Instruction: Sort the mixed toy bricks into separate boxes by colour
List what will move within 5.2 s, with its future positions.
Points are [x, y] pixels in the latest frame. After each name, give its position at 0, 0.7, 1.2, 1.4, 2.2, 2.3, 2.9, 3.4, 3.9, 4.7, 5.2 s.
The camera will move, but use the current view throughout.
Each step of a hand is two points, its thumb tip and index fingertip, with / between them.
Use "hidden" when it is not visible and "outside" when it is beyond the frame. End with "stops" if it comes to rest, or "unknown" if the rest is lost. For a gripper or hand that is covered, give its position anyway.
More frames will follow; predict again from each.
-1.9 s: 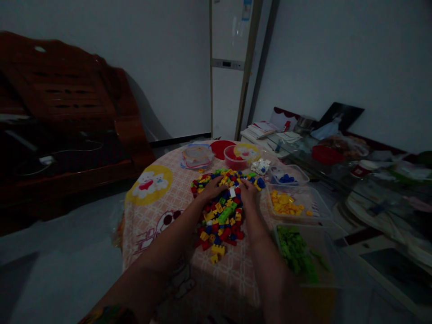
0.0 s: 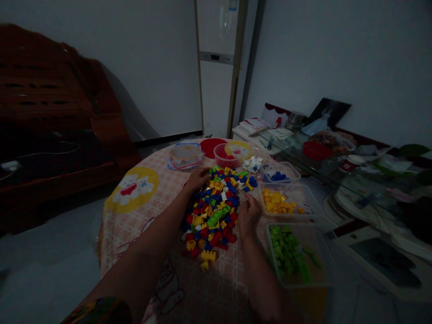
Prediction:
pile of mixed toy bricks: [213, 209] [217, 207] [218, 200] [218, 197] [218, 191] [219, 191] [218, 193] [221, 193] [218, 196] stops
long green toy brick: [217, 217] [220, 215] [224, 213] [229, 208] [243, 201] [246, 203] [245, 204] [243, 204] [240, 210] [243, 217] [252, 224]
left hand: [210, 176]/[210, 170] [201, 221]/[196, 199] [221, 241]/[218, 214] [224, 227]/[224, 204] [234, 217]/[238, 199] [239, 234]/[242, 212] [232, 211]/[238, 203] [231, 212]/[236, 206] [236, 218]/[237, 209] [235, 222]/[240, 213] [210, 206]/[213, 194]
right hand: [246, 202]/[243, 193] [246, 201]/[243, 194] [245, 200]/[244, 192] [244, 199]/[243, 193] [255, 194]/[250, 187] [257, 194]/[250, 188] [258, 202]/[251, 195] [243, 209]/[246, 197] [247, 212]/[243, 201] [245, 223]/[244, 210] [256, 231]/[253, 221]

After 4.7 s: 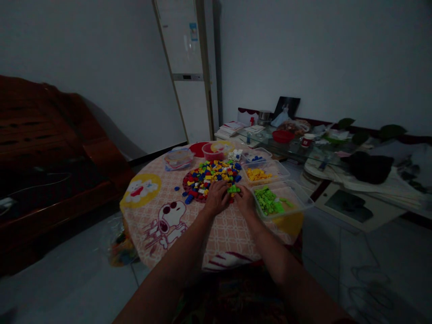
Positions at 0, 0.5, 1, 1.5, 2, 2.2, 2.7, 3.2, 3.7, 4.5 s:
long green toy brick: [234, 190] [238, 186] [277, 192] hidden hidden hidden hidden hidden hidden hidden
left hand: [228, 193]/[230, 188] [207, 187]/[208, 179] [203, 189]/[204, 181] [203, 190]/[205, 182] [203, 190]/[206, 182] [203, 190]/[206, 183] [190, 193]/[191, 184] [198, 191]/[197, 185] stops
right hand: [236, 194]/[233, 185] [242, 190]/[239, 186] [274, 192]/[273, 188] [235, 190]/[231, 184] [236, 188]/[232, 186] [239, 186]/[234, 185] [235, 190]/[232, 191] [253, 183]/[250, 181] [262, 184]/[260, 183] [232, 180]/[231, 177]

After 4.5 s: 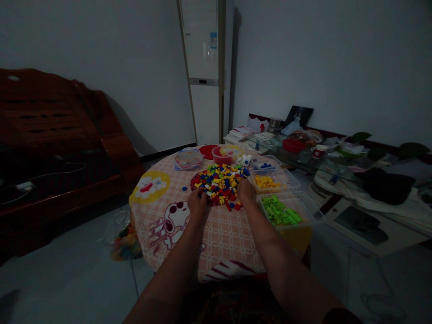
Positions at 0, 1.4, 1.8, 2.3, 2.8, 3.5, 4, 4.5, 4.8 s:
left hand: [204, 194]/[204, 189] [203, 193]/[203, 188] [203, 193]/[203, 189] [203, 193]/[203, 189] [204, 194]/[204, 188] [232, 191]/[231, 184] [237, 187]/[236, 181] [245, 189]/[245, 187] [244, 190]/[245, 187]
right hand: [240, 186]/[238, 182] [273, 204]/[270, 200] [274, 209]/[270, 209] [271, 204]/[267, 208] [272, 205]/[269, 212] [272, 206]/[269, 213] [271, 206]/[269, 214] [272, 206]/[269, 212] [271, 201]/[266, 201]

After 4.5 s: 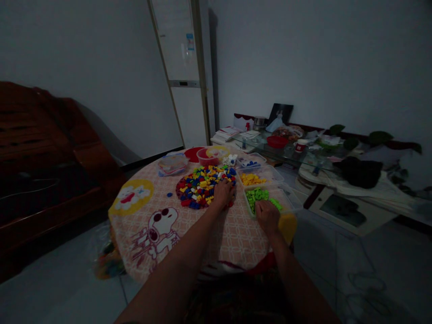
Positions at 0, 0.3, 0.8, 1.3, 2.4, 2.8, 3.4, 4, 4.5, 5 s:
small yellow toy brick: hidden hidden hidden hidden hidden [205, 187] [245, 178] hidden hidden hidden
left hand: [232, 189]/[232, 187] [232, 190]/[232, 187] [229, 189]/[233, 186] [241, 182]/[243, 177] [203, 188]/[205, 184] [208, 185]/[210, 182] [243, 180]/[247, 177] [216, 180]/[220, 175] [209, 183]/[211, 179] [231, 180]/[236, 176]
right hand: [258, 203]/[256, 209] [257, 198]/[253, 198] [252, 197]/[250, 189] stops

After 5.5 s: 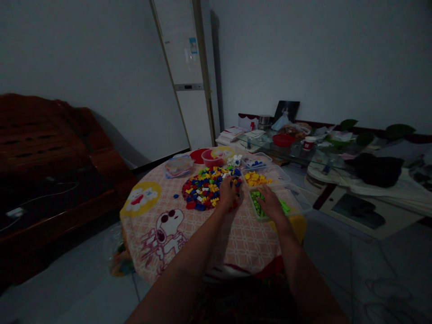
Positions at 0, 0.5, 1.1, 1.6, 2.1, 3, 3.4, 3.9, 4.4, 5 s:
small yellow toy brick: hidden hidden hidden hidden hidden [213, 204] [245, 182] hidden hidden hidden
left hand: [232, 185]/[236, 178] [216, 191]/[219, 189] [224, 187]/[226, 187] [245, 184]/[251, 173] [215, 204]/[215, 200] [220, 203]/[220, 199] [246, 185]/[248, 180] [231, 190]/[236, 186] [221, 202]/[224, 201] [219, 199]/[222, 197]

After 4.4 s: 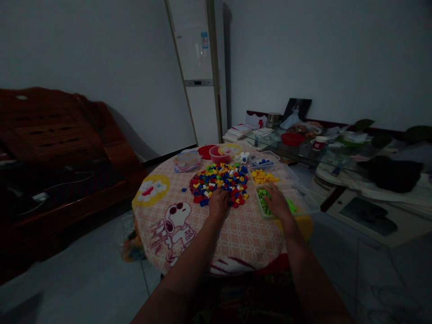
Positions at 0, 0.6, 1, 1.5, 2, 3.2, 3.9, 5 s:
left hand: [227, 197]/[230, 197] [225, 194]/[228, 193] [223, 195]/[228, 192] [244, 181]/[248, 176] [240, 185]/[246, 180] [211, 192]/[213, 188] [252, 180]/[259, 174] [238, 201]/[239, 199]

